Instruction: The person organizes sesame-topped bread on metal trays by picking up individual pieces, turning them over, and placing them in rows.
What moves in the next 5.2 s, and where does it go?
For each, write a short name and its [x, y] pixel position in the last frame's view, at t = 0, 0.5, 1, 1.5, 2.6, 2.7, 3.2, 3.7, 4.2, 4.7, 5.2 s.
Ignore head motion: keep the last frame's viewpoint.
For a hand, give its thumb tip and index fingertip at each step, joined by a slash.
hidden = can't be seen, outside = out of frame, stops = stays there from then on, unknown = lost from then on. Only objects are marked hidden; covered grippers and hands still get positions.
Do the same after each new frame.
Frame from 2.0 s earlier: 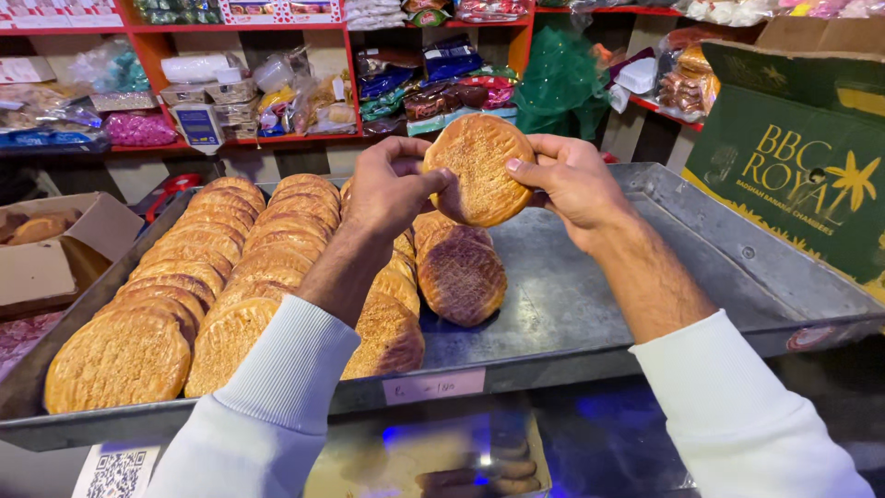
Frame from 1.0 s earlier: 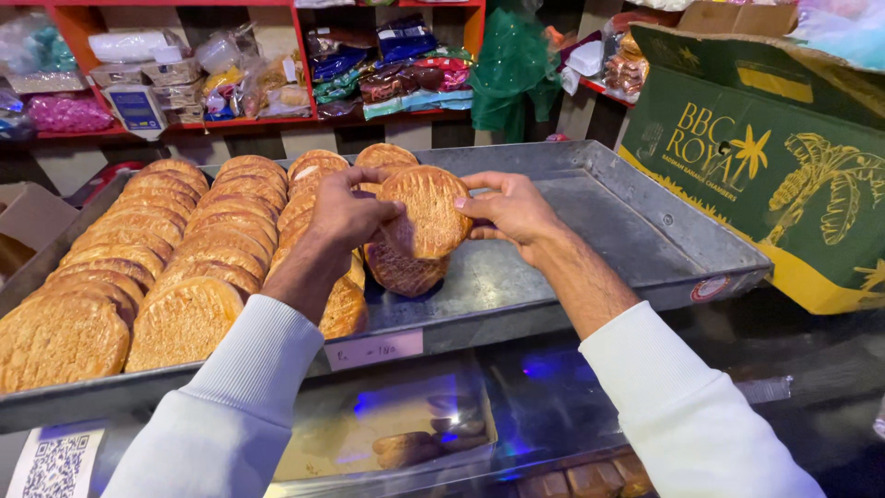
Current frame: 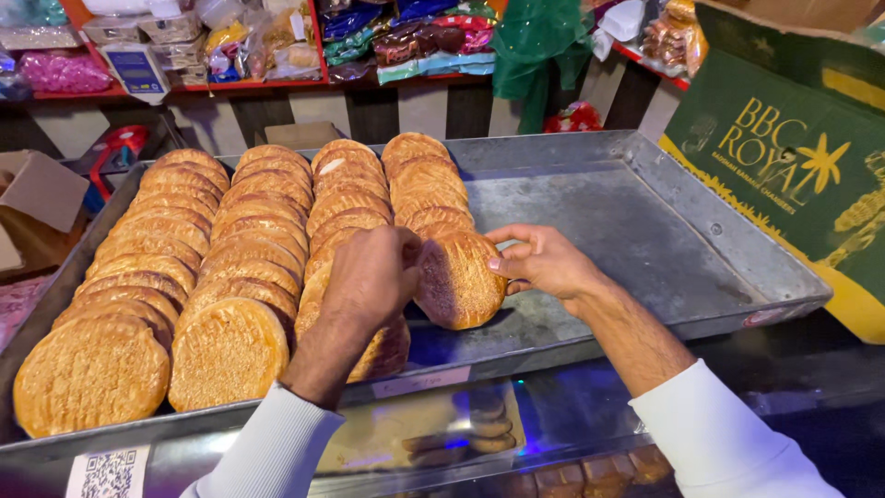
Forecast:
round sesame-topped bread: [459, 279] [459, 290] [455, 291] [453, 289] [445, 290] stops
left hand: [416, 272]/[419, 260] [411, 312]/[424, 300] [468, 356]/[454, 368] [488, 380]/[441, 370] [425, 347]/[416, 344] [427, 347]/[417, 343] [431, 348]/[435, 334] [435, 348]/[426, 333] [435, 344]/[433, 327] [433, 288]/[424, 289] [421, 288]/[418, 291]
right hand: [487, 265]/[485, 241] [486, 280]/[483, 259] [487, 282]/[485, 265] [487, 284]/[489, 260] [489, 276]/[495, 255] [500, 270]/[502, 265] [492, 277]/[499, 280] [485, 215]/[482, 231] [480, 232]/[501, 222] [498, 232]/[493, 244] [495, 256]/[494, 271]

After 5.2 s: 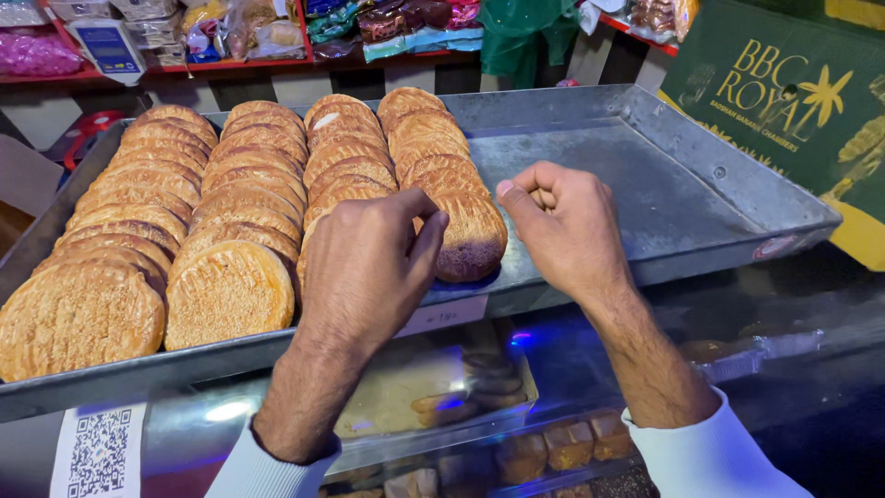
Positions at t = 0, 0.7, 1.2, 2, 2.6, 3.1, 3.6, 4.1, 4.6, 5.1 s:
left hand: [435, 221]/[430, 228] [350, 262]/[339, 305] [170, 395]/[131, 405] outside unknown
right hand: [507, 192]/[506, 209] [483, 239]/[488, 278] [354, 341]/[372, 319] outside outside outside unknown

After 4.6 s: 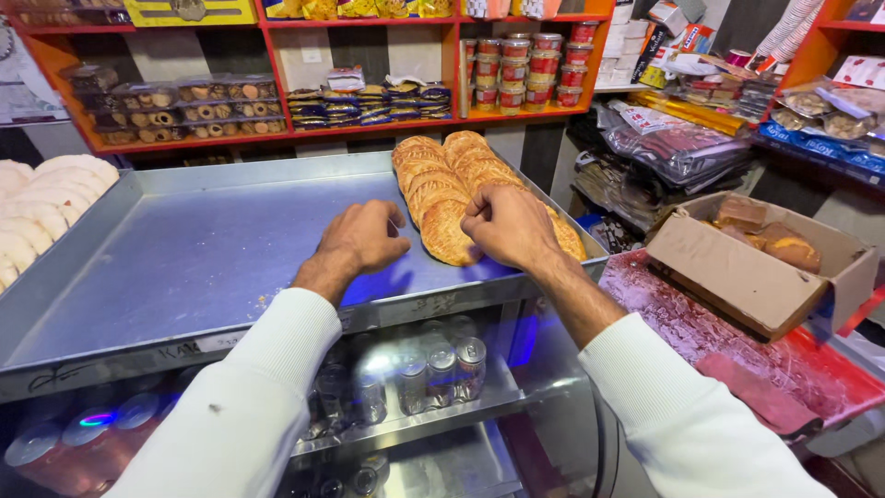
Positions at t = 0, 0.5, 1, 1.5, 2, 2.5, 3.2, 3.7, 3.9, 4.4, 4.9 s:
round sesame-topped bread: [451, 231] [451, 231] [455, 240] [451, 242] [456, 242] [446, 240] [433, 209] [428, 208] [427, 213] [431, 214] [423, 228]
left hand: [407, 240]/[401, 226] [423, 240]/[411, 230] [428, 252]/[411, 238] [427, 253]/[418, 247] [429, 249]/[419, 240] [410, 250]/[407, 240] [404, 209]/[387, 197] [403, 227]/[379, 213] [403, 227]/[381, 217] [407, 225]/[380, 211] [394, 226]/[373, 212]
right hand: [470, 223]/[468, 224] [477, 219]/[479, 212] [472, 229]/[484, 227] [459, 228]/[476, 227] [455, 220]/[475, 207] [457, 214]/[478, 211] [448, 208]/[460, 201] [438, 212]/[447, 206] [443, 215]/[453, 208] [438, 218]/[451, 210] [433, 217]/[442, 207]

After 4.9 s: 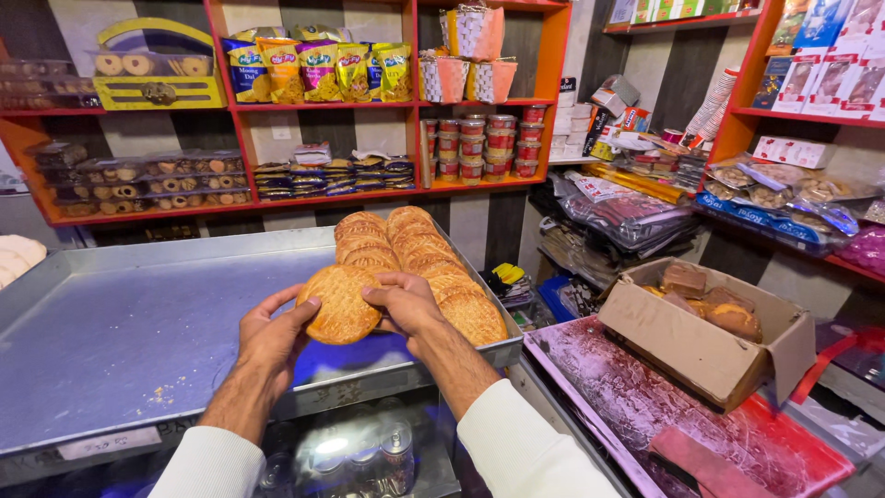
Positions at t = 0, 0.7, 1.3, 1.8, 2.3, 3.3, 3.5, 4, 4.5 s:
round sesame-topped bread: [340, 304] [329, 324] [322, 333] [315, 326] [262, 381] outside outside hidden hidden
left hand: [321, 301]/[304, 286] [297, 327]/[283, 300] [295, 319]/[284, 296] [288, 326]/[277, 288] [223, 391]/[232, 336] outside outside unknown
right hand: [360, 292]/[375, 280] [362, 317]/[373, 297] [350, 323]/[358, 307] [346, 324]/[363, 308] [281, 388]/[319, 361] outside outside unknown

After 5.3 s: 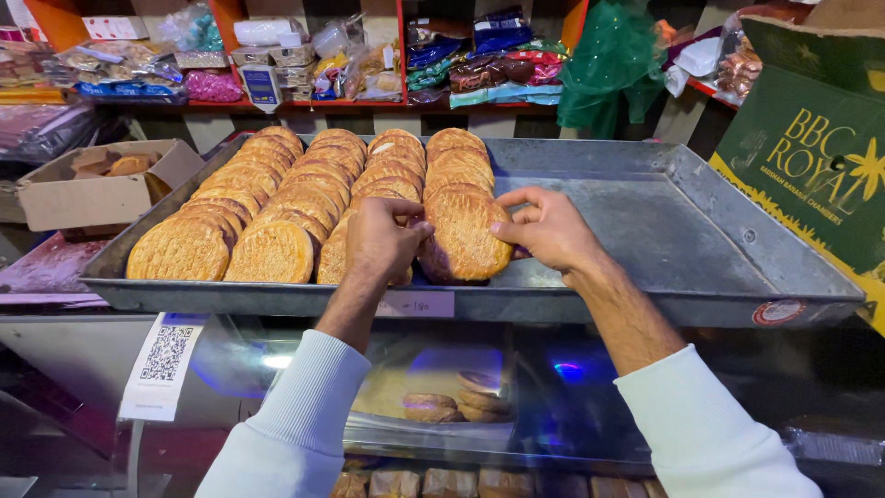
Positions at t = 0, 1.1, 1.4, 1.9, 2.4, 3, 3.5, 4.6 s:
round sesame-topped bread: [463, 234] [458, 265] stops
left hand: [430, 227]/[423, 208] [427, 251]/[432, 238] [426, 251]/[434, 236] [430, 252]/[436, 241] [436, 254]/[439, 244] [412, 265]/[419, 259] [423, 268]/[431, 257] [424, 270]/[432, 261]
right hand: [492, 230]/[499, 206] [491, 277]/[501, 258] [492, 277]/[502, 260] [492, 277]/[503, 262] [496, 267]/[505, 249] [494, 265]/[497, 262] [500, 183]/[511, 205] [522, 142]/[510, 186]

